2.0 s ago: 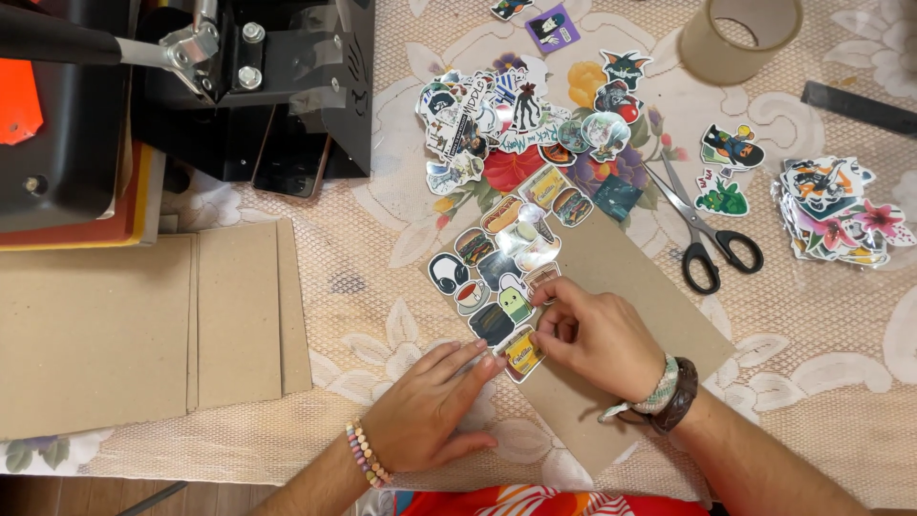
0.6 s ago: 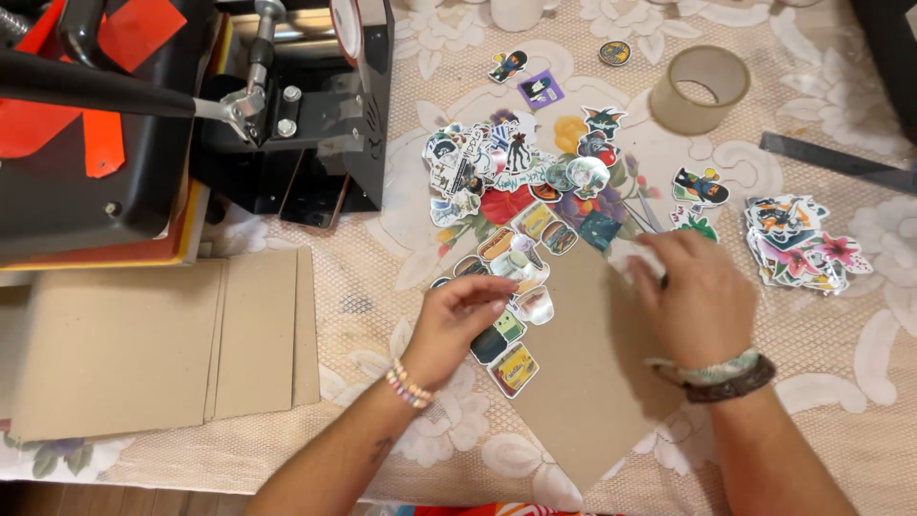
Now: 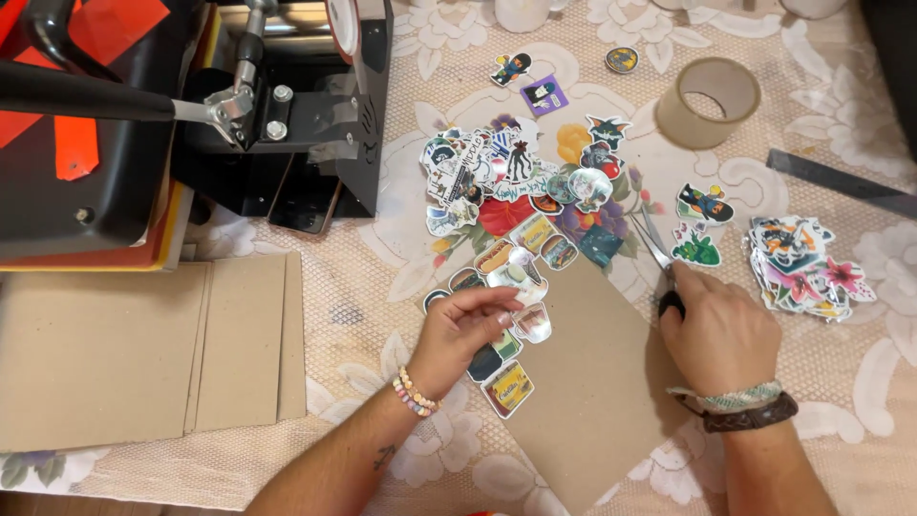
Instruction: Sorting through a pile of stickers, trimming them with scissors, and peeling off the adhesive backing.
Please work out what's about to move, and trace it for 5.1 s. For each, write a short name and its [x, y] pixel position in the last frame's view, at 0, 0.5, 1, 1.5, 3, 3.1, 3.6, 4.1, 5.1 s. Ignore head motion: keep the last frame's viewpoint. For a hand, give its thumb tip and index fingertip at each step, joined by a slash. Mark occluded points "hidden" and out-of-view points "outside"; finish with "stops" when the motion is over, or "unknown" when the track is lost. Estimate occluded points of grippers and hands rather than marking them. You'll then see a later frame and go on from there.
black-handled scissors: [666, 269] [672, 284] [614, 337] [617, 339] [550, 351] [550, 361] [650, 279] [664, 259] [664, 259]
strip of clear tape: [524, 302] [532, 310] [568, 341] [559, 346] [535, 350] [536, 350] [505, 307] [459, 267] [477, 272]
ice cream cone sticker: hidden hidden hidden hidden hidden hidden hidden [500, 185] [539, 211]
left hand: [511, 318]/[517, 293] [518, 335]/[527, 302] [548, 376]/[560, 340] [547, 364]/[538, 293] [531, 353]/[519, 334] [527, 344]/[524, 336] [492, 316]/[501, 308] [454, 285]/[440, 251] [481, 293]/[447, 254]
right hand: [681, 309]/[678, 274] [628, 314]/[657, 271] [571, 355]/[592, 351] [575, 356]/[594, 352] [551, 366]/[562, 362] [551, 367]/[557, 359] [645, 320]/[668, 269] [492, 194]/[500, 181] [551, 219]/[549, 206]

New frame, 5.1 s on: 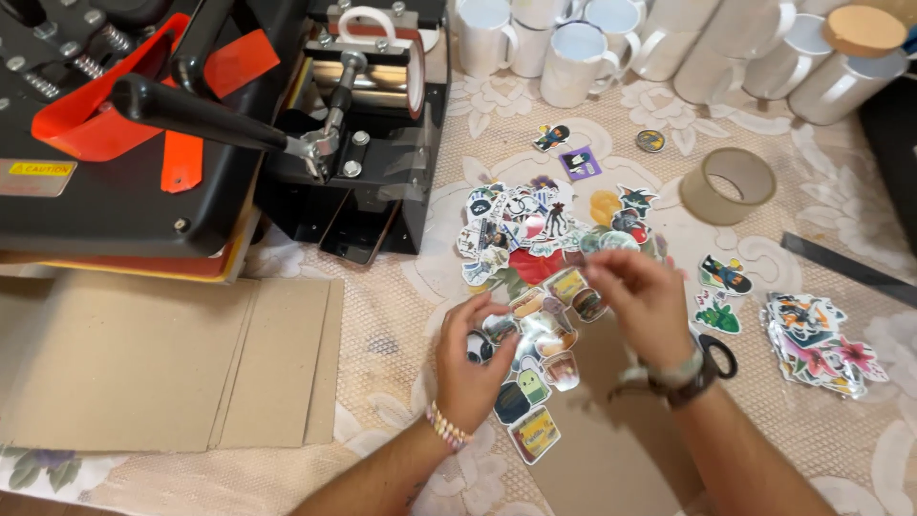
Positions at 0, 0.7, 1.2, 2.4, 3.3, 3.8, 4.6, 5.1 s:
strip of clear tape: [516, 314] [582, 419] [582, 413] [573, 309] [569, 309] [572, 313] [573, 313] hidden
ice cream cone sticker: [576, 264] [609, 460] [606, 462] [585, 322] [583, 322] stops
left hand: [517, 334]/[490, 294] outside/[571, 515] [569, 501]/[584, 501] [558, 340]/[556, 270] [560, 355]/[558, 282] [568, 372]/[568, 296] [573, 384]/[567, 296] [521, 312]/[543, 299]
right hand: [588, 272]/[586, 261] [623, 422]/[604, 428] [620, 422]/[598, 427] [591, 330]/[593, 299] [593, 326]/[596, 299] [583, 327]/[588, 299] [581, 324]/[596, 303] [634, 378]/[641, 369]

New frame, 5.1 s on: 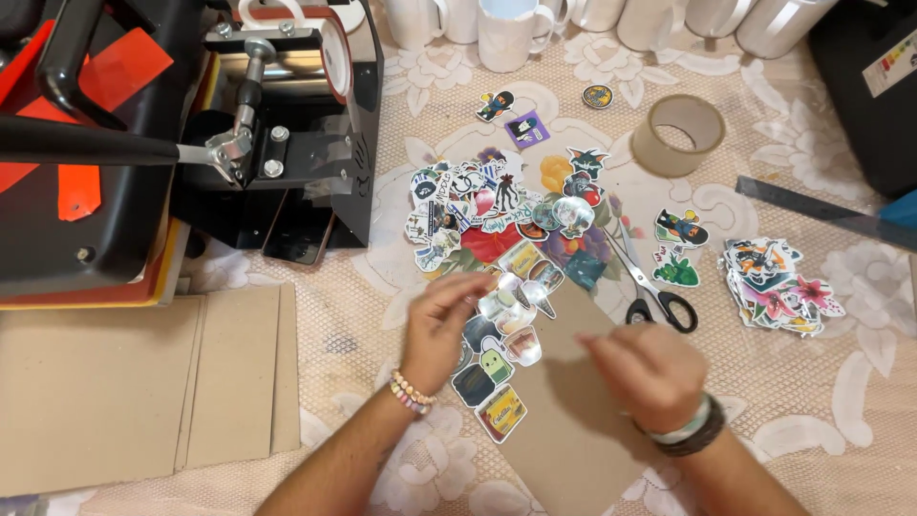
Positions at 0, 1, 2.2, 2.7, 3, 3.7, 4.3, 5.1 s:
long white sticker with black lettering: hidden hidden [416, 222] [425, 214] [394, 225] stops
left hand: [474, 295]/[493, 280] [527, 352]/[551, 324] [416, 258]/[384, 221] [454, 279]/[454, 242] [453, 280]/[416, 241] [418, 258]/[399, 229] [406, 262]/[401, 231] [408, 263]/[401, 231]
right hand: [585, 350]/[592, 340] [583, 363]/[564, 350] [566, 333]/[569, 285] [461, 194]/[447, 151] [444, 197]/[440, 144] [498, 137]/[502, 105] [450, 203]/[424, 155] [472, 116]/[473, 75]

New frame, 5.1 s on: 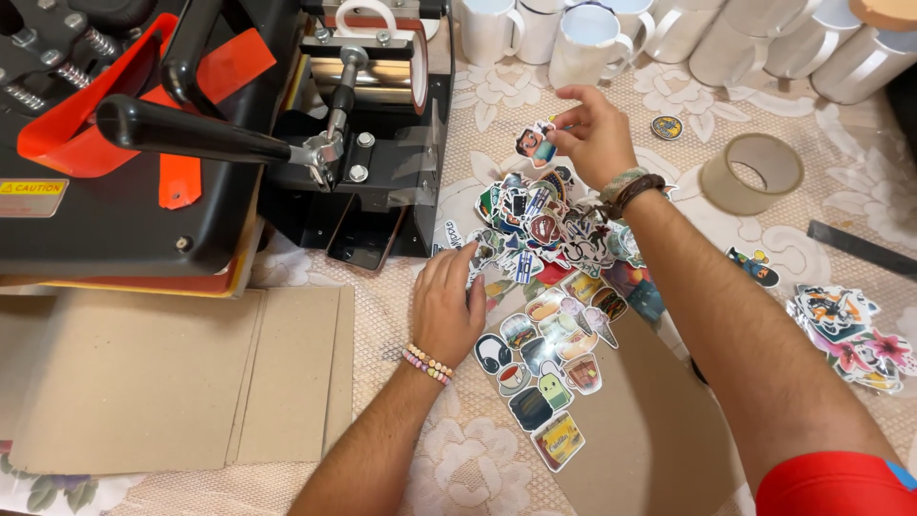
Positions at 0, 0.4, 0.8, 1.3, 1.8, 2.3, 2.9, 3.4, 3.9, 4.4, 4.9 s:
red lips sticker: [543, 228] [543, 228] [543, 228] [574, 186] [609, 190] stops
left hand: [477, 278]/[474, 245] [455, 272]/[461, 241] [436, 269]/[449, 246] [441, 268]/[454, 251] [454, 274]/[468, 260] [447, 273]/[461, 257] [449, 273]/[462, 258] [430, 267]/[442, 254] [415, 265]/[424, 252] [443, 272]/[443, 268] [449, 272]/[435, 267]
right hand: [550, 136]/[556, 97] [533, 176]/[544, 119] [580, 223]/[590, 173] [564, 202]/[583, 157] [587, 256]/[596, 195] [623, 221]/[627, 185] [643, 225]/[661, 178] [547, 212]/[554, 157] [461, 282]/[457, 194] [462, 278]/[457, 197] [455, 266]/[460, 213]

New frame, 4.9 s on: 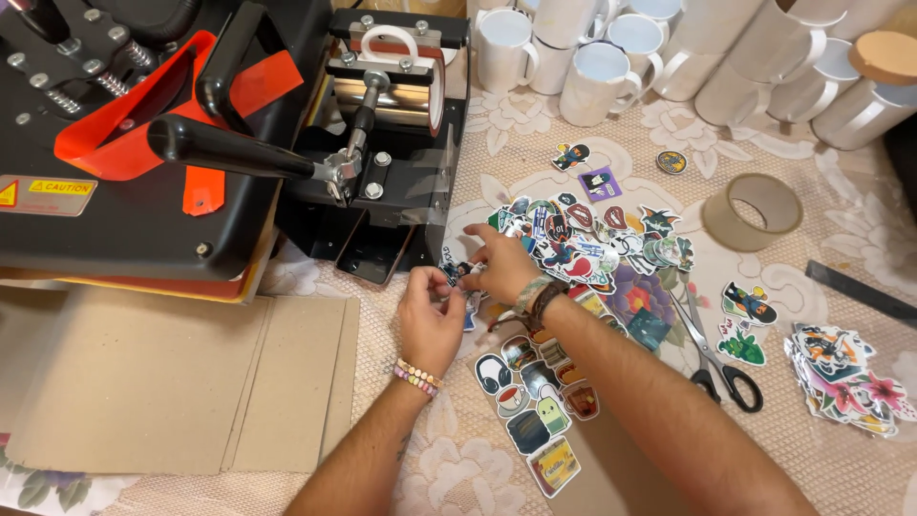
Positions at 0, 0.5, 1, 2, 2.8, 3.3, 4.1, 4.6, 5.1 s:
long white sticker with black lettering: [450, 264] [562, 341] [538, 354] [500, 317] stops
handful of assorted stickers: [461, 274] [583, 346] [575, 359] [606, 355] [616, 351] [573, 355] [579, 372] [495, 354] [437, 328]
left hand: [456, 290]/[443, 283] [533, 324]/[530, 296] [536, 363]/[530, 353] [592, 368]/[570, 312] [469, 348]/[460, 328] [573, 360]/[567, 345] [586, 371]/[587, 358] [508, 353]/[506, 335] [440, 321]/[442, 292]
right hand: [461, 284]/[469, 232] [580, 360]/[602, 297] [585, 377]/[602, 327] [611, 362]/[645, 325] [617, 358]/[653, 323] [649, 369]/[656, 328] [657, 374]/[667, 312] [515, 286]/[511, 249] [476, 300]/[459, 248]

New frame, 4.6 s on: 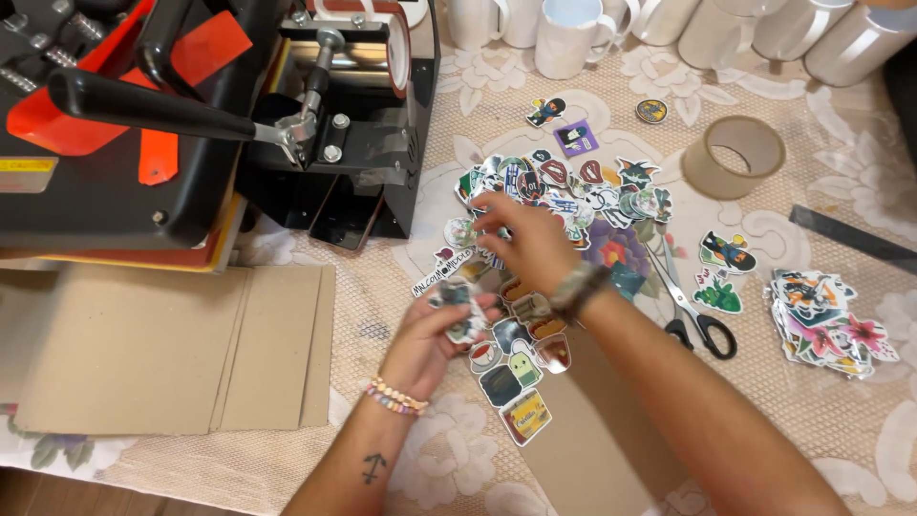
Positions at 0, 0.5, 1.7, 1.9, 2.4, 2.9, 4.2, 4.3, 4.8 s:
handful of assorted stickers: [458, 308] [407, 288] [411, 283] [413, 284] [418, 285] [417, 287] [428, 300] [430, 300] [433, 305]
round pale green sticker: [458, 232] [458, 232] [458, 232] [462, 230] [433, 257] [419, 297] [423, 303] stops
white and brown cartoon sticker: hidden hidden hidden hidden hidden [463, 212] [458, 274] [456, 275] [444, 274]
left hand: [470, 306]/[470, 290] [407, 281]/[412, 253] [417, 281]/[419, 254] [412, 277]/[419, 262] [388, 255]/[419, 250] [423, 280]/[426, 261] [450, 286]/[440, 281] [453, 286]/[444, 282] [397, 264]/[451, 278]
right hand: [480, 241]/[472, 204] [448, 260]/[427, 208] [472, 228]/[459, 181] [469, 236]/[449, 186] [444, 255]/[437, 197] [471, 229]/[462, 186] [471, 285]/[489, 241] [466, 290]/[482, 246] [449, 258]/[463, 208]

